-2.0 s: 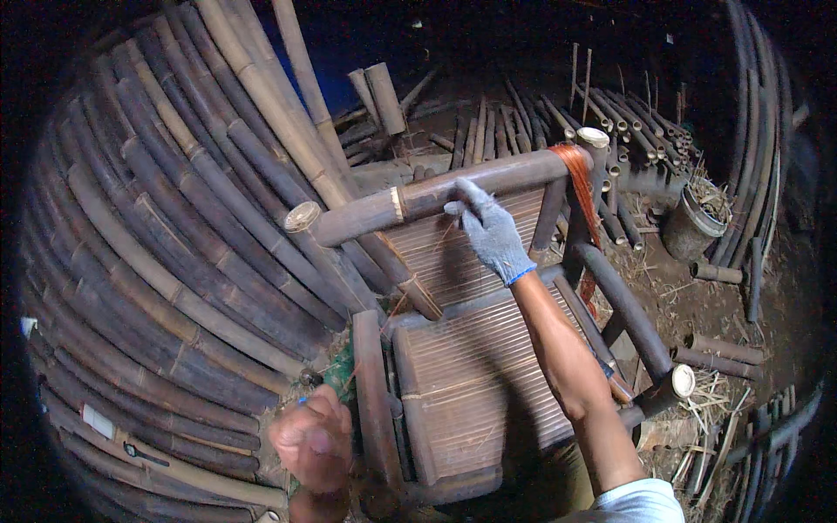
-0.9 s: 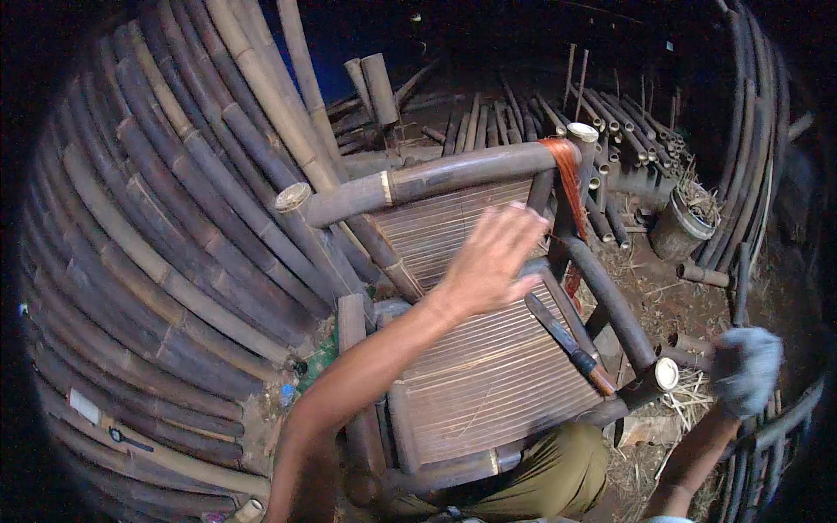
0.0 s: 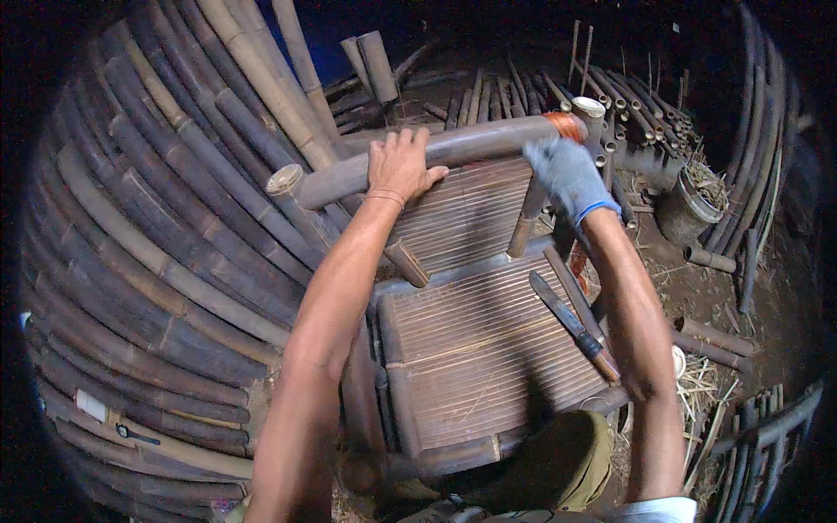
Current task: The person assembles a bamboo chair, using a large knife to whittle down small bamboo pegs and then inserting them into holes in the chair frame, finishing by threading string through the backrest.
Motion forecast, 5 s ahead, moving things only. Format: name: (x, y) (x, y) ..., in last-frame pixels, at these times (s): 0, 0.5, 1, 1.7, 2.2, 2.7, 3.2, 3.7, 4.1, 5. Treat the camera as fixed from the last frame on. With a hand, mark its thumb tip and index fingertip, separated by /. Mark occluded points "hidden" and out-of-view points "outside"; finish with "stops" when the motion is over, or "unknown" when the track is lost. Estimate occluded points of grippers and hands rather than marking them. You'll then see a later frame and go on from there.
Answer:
thin orange string strand: (504, 183) (555, 189) (459, 226) (589, 197) (635, 404) (417, 403) (462, 359) (503, 341) (466, 326) (493, 176)
left hand: (441, 174)/(422, 133) (431, 177)/(415, 138) (438, 178)/(421, 136) (467, 206)/(472, 145) (538, 446)/(529, 436) (428, 416)/(431, 407) (466, 417)/(466, 385) (470, 354)/(478, 363) (461, 322)/(463, 337) (507, 111)/(491, 132)
right hand: (538, 157)/(541, 169) (579, 196)/(566, 183) (471, 220)/(485, 228) (622, 220)/(619, 209) (803, 317)/(799, 294) (431, 401)/(430, 377) (493, 326)/(487, 336) (545, 287)/(540, 286) (473, 342)/(476, 302) (496, 176)/(499, 179)

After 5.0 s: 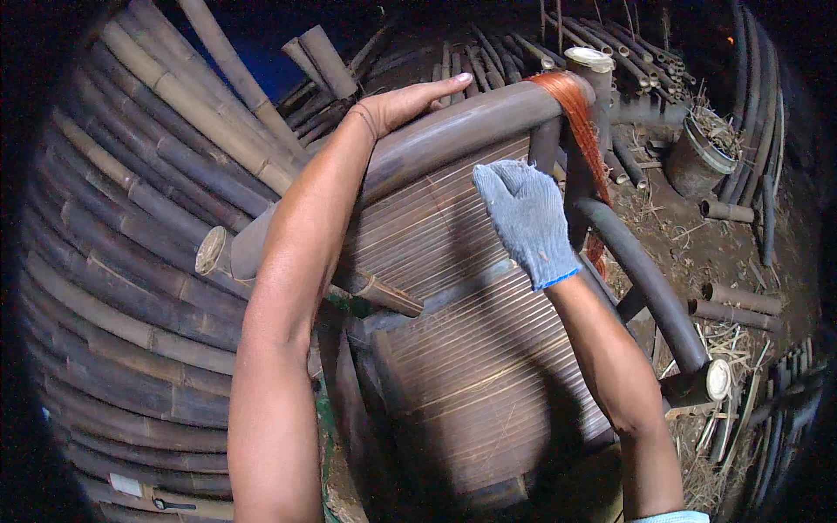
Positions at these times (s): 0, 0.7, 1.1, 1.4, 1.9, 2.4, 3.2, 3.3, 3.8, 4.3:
thin orange string strand: (473, 177) (482, 157) (457, 203) (473, 177) (451, 179) (443, 172) (447, 179) (450, 175) (466, 168) (465, 168)
right hand: (478, 176)/(484, 178) (484, 169)/(492, 163) (472, 185)/(481, 173) (483, 206)/(472, 194) (471, 172)/(461, 185) (456, 189)/(457, 203) (461, 174)/(465, 176) (466, 171)/(470, 172) (479, 175)/(483, 169) (457, 198)/(450, 190)

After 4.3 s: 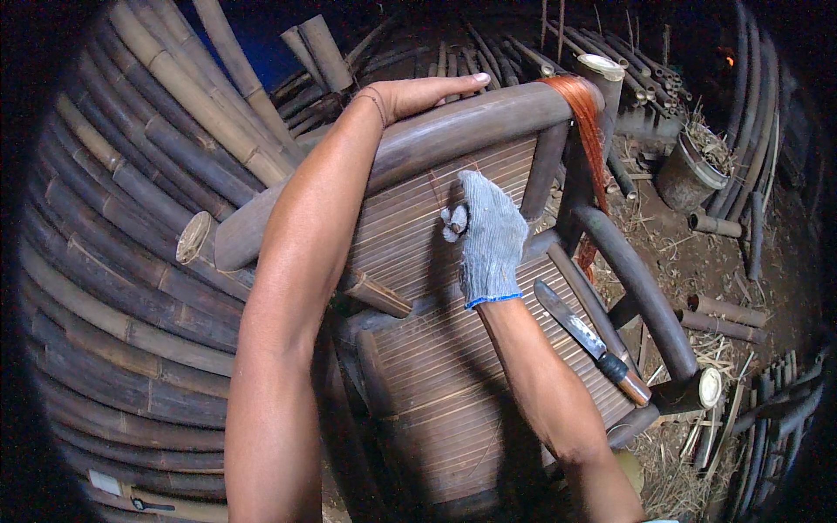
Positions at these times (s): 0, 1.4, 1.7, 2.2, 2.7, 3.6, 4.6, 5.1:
thin orange string strand: (473, 166) (463, 178) (456, 187) (451, 170) (468, 177) (539, 234) outside (441, 279)
left hand: (489, 78)/(470, 96) (451, 167)/(460, 158) (462, 150)/(466, 109) (488, 82)/(466, 105) (491, 94)/(450, 115) (403, 112)/(401, 124) outside (538, 406)/(494, 393)
right hand: (463, 196)/(455, 187) (472, 178)/(471, 176) (472, 169)/(470, 177) (466, 161)/(468, 169) (460, 192)/(475, 188) (569, 280)/(558, 269) (729, 469)/(732, 447) (585, 478)/(588, 477)

